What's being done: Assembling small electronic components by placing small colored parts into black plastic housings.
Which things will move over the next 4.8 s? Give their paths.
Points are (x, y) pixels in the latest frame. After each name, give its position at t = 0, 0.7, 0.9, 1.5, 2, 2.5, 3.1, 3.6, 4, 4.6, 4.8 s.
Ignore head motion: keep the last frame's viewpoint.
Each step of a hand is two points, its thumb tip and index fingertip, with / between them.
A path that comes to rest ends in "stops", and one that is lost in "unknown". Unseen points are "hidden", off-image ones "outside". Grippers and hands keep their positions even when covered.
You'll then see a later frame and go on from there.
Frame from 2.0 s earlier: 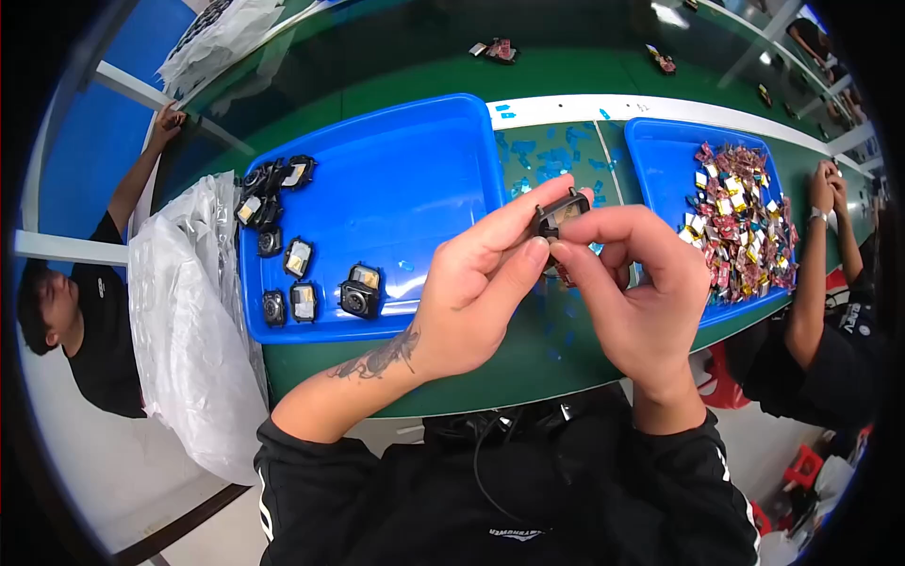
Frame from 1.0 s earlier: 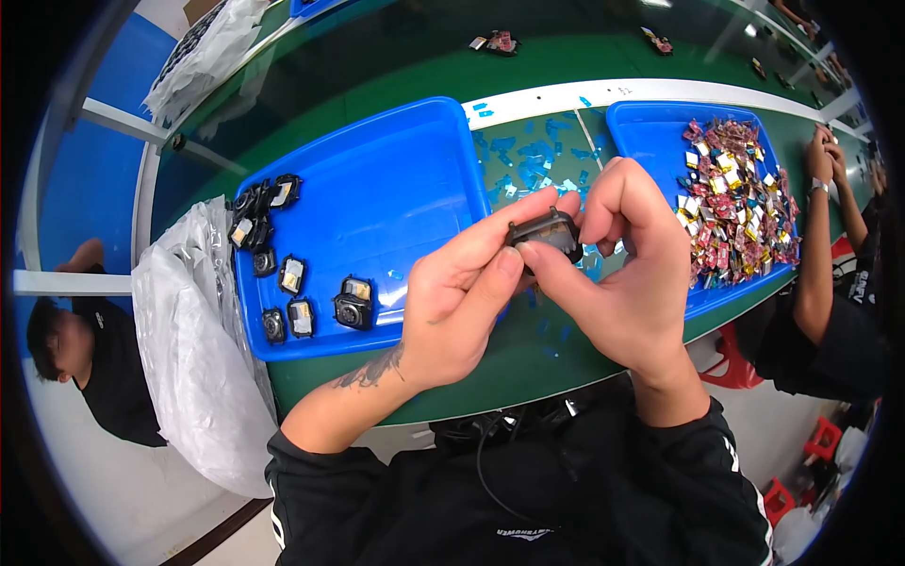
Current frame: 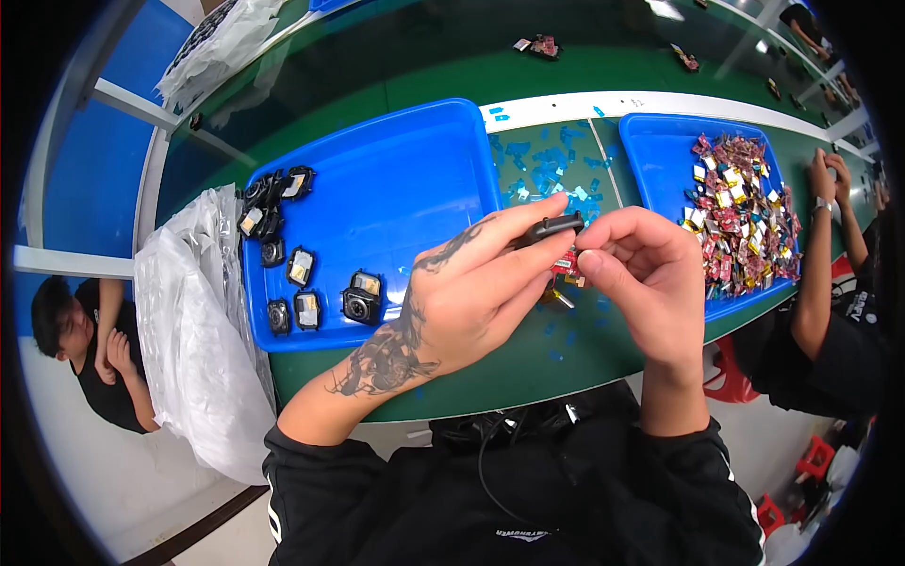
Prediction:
black plastic housing: (554, 228) (565, 234) (562, 228) (538, 235) (462, 223) (518, 67) (550, 56) stops
red circuit board with battery: (566, 267) (563, 246) (561, 248) (544, 240) (473, 223) (512, 63) (549, 52) stops
black plastic housing: (361, 306) (361, 306) (361, 306) (361, 306) (361, 306) (362, 301) (414, 251) (555, 214) (504, 197) (523, 190) (527, 219)
red circuit board with battery: hidden hidden hidden hidden hidden hidden hidden hidden (695, 213) (593, 235) (589, 235)
left hand: (533, 265)/(564, 237) (556, 272)/(566, 244) (549, 268)/(563, 215) (541, 259)/(519, 194) (541, 227)/(515, 160) (387, 299)/(343, 284) (425, 268)/(419, 202) (552, 205)/(549, 190) (525, 196)/(515, 170) (546, 221)/(569, 205) (571, 245)/(570, 230)
right hand: (582, 260)/(578, 241) (574, 263)/(588, 232) (574, 256)/(604, 216) (560, 254)/(593, 213) (567, 212)/(576, 141) (513, 70)/(527, 47) (562, 293)/(550, 253) (694, 202)/(699, 189) (698, 191)/(704, 184) (593, 213)/(603, 202) (585, 210)/(594, 199)

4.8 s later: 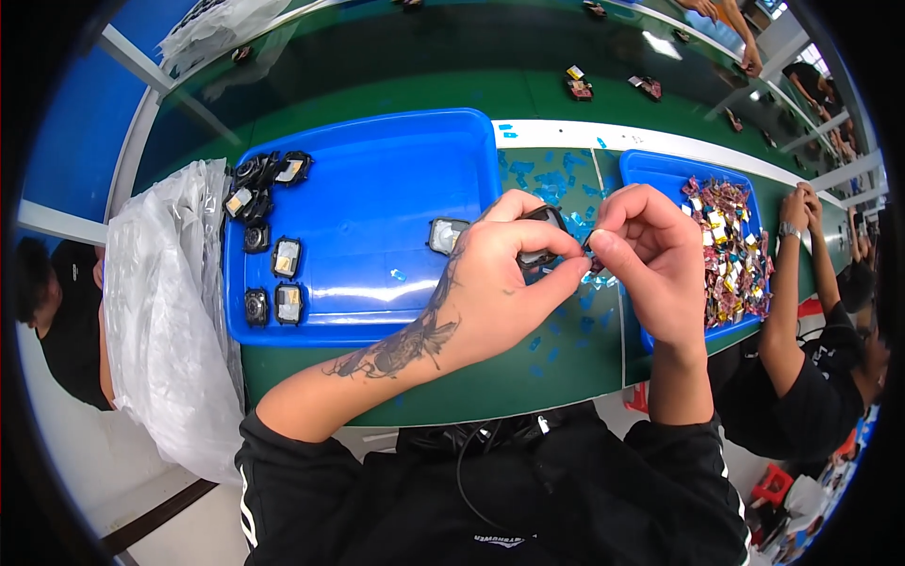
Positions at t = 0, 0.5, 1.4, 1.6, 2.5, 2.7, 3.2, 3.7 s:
black plastic housing: (539, 238) (525, 239) (520, 212) (552, 232) (589, 234) (588, 238) (607, 264) (617, 255)
red circuit board with battery: (594, 260) (577, 263) (581, 317) (558, 269) (579, 293) (587, 296) (594, 311) (611, 301)
left hand: (575, 267)/(575, 253) (561, 259)/(563, 250) (531, 206)/(529, 185) (550, 235)/(553, 216) (562, 266)/(570, 221) (559, 266)/(566, 222) (569, 282)/(587, 242) (567, 276)/(605, 250)
right hand: (595, 237)/(604, 228) (589, 270)/(600, 266) (588, 286)/(601, 263) (566, 270)/(572, 250) (581, 258)/(591, 251) (583, 260)/(593, 259) (584, 274)/(633, 269) (611, 301)/(622, 276)

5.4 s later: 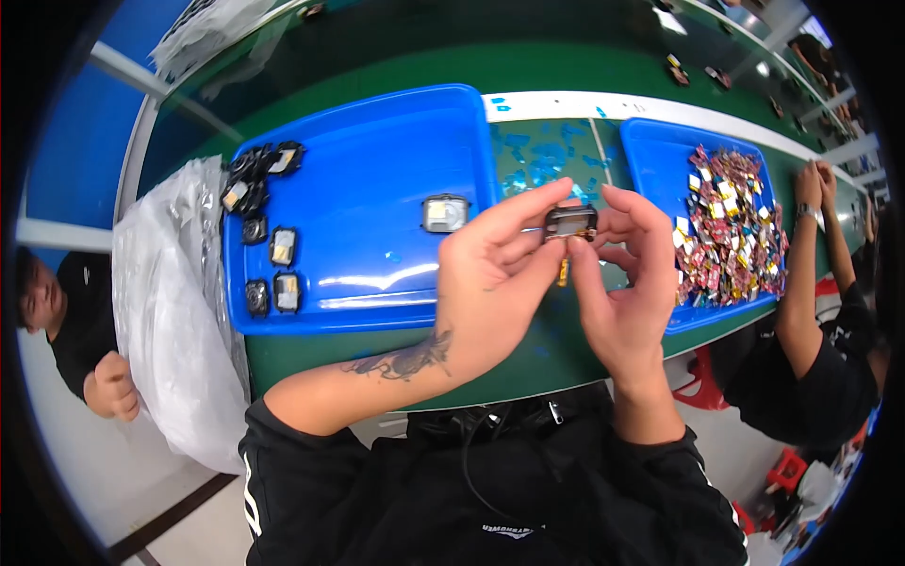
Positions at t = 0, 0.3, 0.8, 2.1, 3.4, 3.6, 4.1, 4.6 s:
black plastic housing: (571, 222) (570, 68) (576, 55) (619, 60) stops
red circuit board with battery: (568, 243) (562, 74) (568, 52) (615, 56) stops
black plastic housing: (445, 214) (445, 214) (472, 224) (518, 183) (560, 236) (539, 180) (579, 203) (577, 210)
red circuit board with battery: hidden hidden hidden (697, 214) (588, 276) (615, 220) (579, 249) (580, 254)
left hand: (560, 250)/(562, 178) (437, 169)/(429, 139) (456, 215)/(450, 199) (553, 213)/(566, 198) (581, 266)/(597, 253) (545, 202)/(563, 171) (562, 241)/(578, 174) (561, 246)/(581, 185)
right hand: (574, 242)/(607, 189) (582, 83)/(585, 51) (578, 80)/(583, 61) (716, 190)/(711, 179) (596, 261)/(583, 232) (637, 235)/(637, 214) (586, 229)/(587, 212) (582, 235)/(599, 231)

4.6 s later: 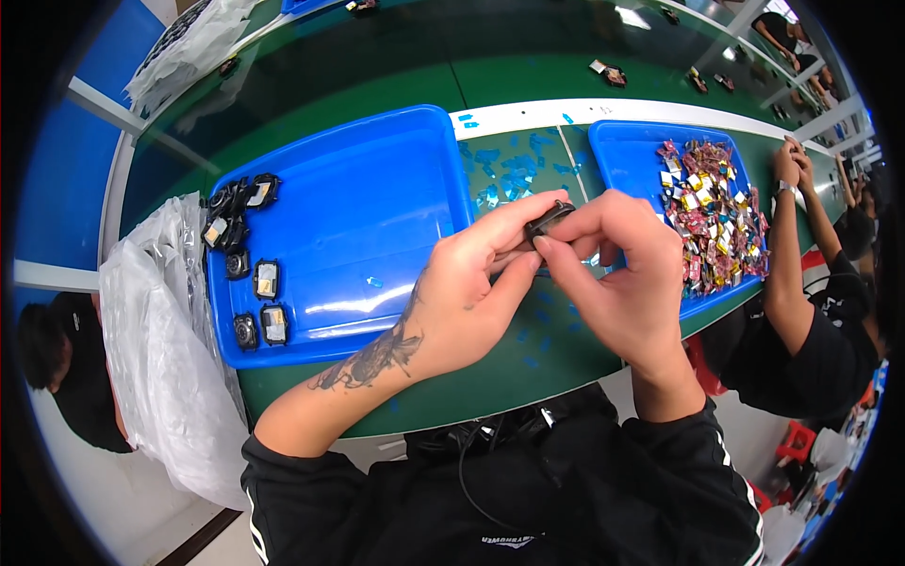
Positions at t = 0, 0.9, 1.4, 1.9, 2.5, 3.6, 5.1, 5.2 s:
black plastic housing: (550, 219) (548, 230) (537, 225) (556, 225) (553, 246) (584, 67) stops
red circuit board with battery: (556, 262) (563, 270) (563, 263) (555, 254) (540, 251) (574, 65) stops
black plastic housing: (274, 324) (274, 324) (274, 324) (274, 324) (274, 324) (292, 310) (501, 191) (492, 186)
left hand: (536, 258)/(551, 196) (530, 259)/(566, 223) (528, 262)/(561, 233) (548, 270)/(562, 220) (540, 265)/(559, 213) (296, 315)/(272, 308) (512, 192)/(499, 168) (503, 186)/(481, 143)
right hand: (556, 245)/(572, 239) (573, 267)/(566, 247) (581, 267)/(586, 252) (567, 257)/(589, 229) (564, 240)/(588, 198) (543, 71)/(554, 52) (670, 208)/(679, 199) (677, 195)/(687, 193)

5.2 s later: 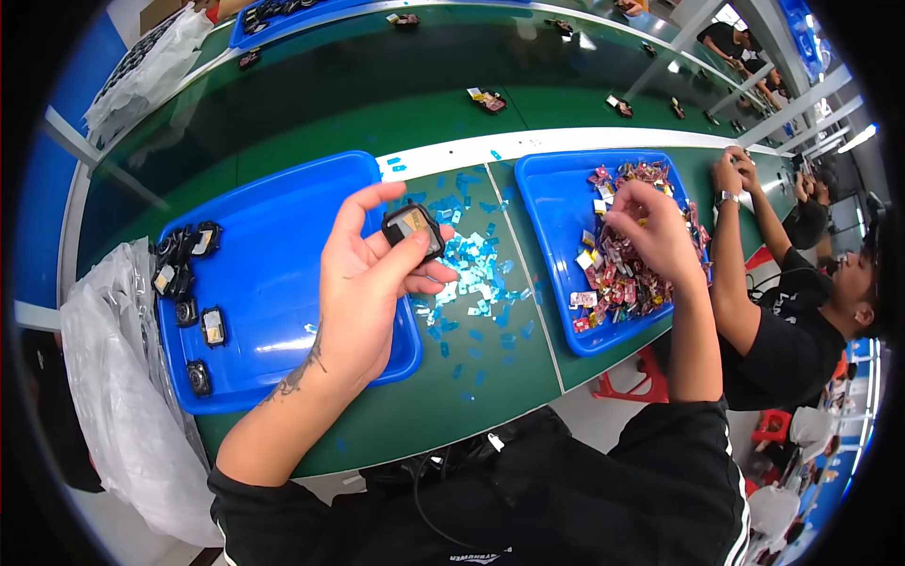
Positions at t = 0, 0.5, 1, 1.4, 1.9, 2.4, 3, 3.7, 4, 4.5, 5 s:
black plastic housing: (413, 233) (464, 238) (463, 258) (451, 255) (438, 260) (451, 274) (464, 255) (490, 263) (487, 268) (491, 276) (477, 255)
red circuit board with battery: (597, 233) (553, 277) (528, 291) (517, 271) (513, 266) (533, 235) (549, 275) (500, 304) (500, 300) (501, 293) (502, 285)
left hand: (424, 233)/(405, 188) (507, 307)/(513, 256) (491, 310)/(488, 287) (482, 291)/(481, 273) (479, 286)/(485, 251) (486, 275)/(485, 251) (469, 275)/(465, 226) (482, 300)/(490, 241) (479, 306)/(488, 248) (479, 306)/(489, 253) (475, 281)/(480, 220)
right hand: (610, 218)/(620, 216) (558, 264)/(569, 246) (526, 274)/(519, 277) (497, 253)/(496, 240) (525, 269)/(526, 252) (523, 253)/(512, 224) (548, 256)/(540, 244) (498, 286)/(500, 277) (495, 289)/(501, 284) (487, 290)/(537, 286) (519, 304)/(529, 280)

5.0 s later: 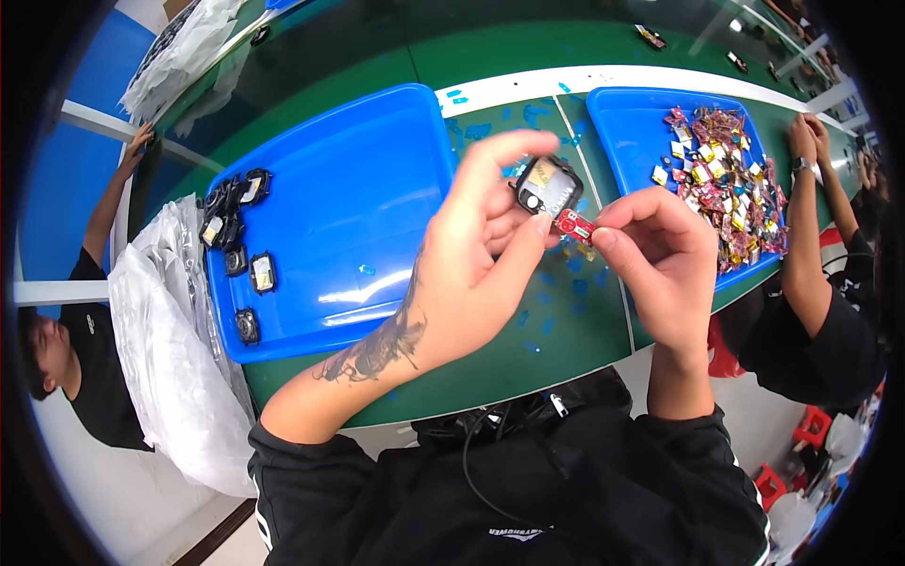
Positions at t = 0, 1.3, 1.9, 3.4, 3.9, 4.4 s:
black plastic housing: (547, 188) (558, 215) (554, 216) (560, 21) stops
red circuit board with battery: (574, 226) (577, 240) (573, 239) (556, 16) stops
black plastic housing: (263, 272) (263, 272) (263, 272) (516, 172) (499, 164) (504, 172)
red circuit board with battery: hidden hidden hidden hidden (643, 150) (573, 211)
red circuit board with battery: hidden hidden hidden hidden (607, 154) (539, 129)
left hand: (545, 215)/(550, 147) (552, 250)/(571, 170) (551, 245)/(562, 181) (493, 150)/(503, 145) (548, 211)/(559, 169) (549, 229)/(549, 205)
right hand: (593, 245)/(605, 218) (576, 244)/(601, 198) (568, 235)/(581, 187) (657, 161)/(669, 153) (657, 153)/(658, 135) (583, 201)/(581, 198)

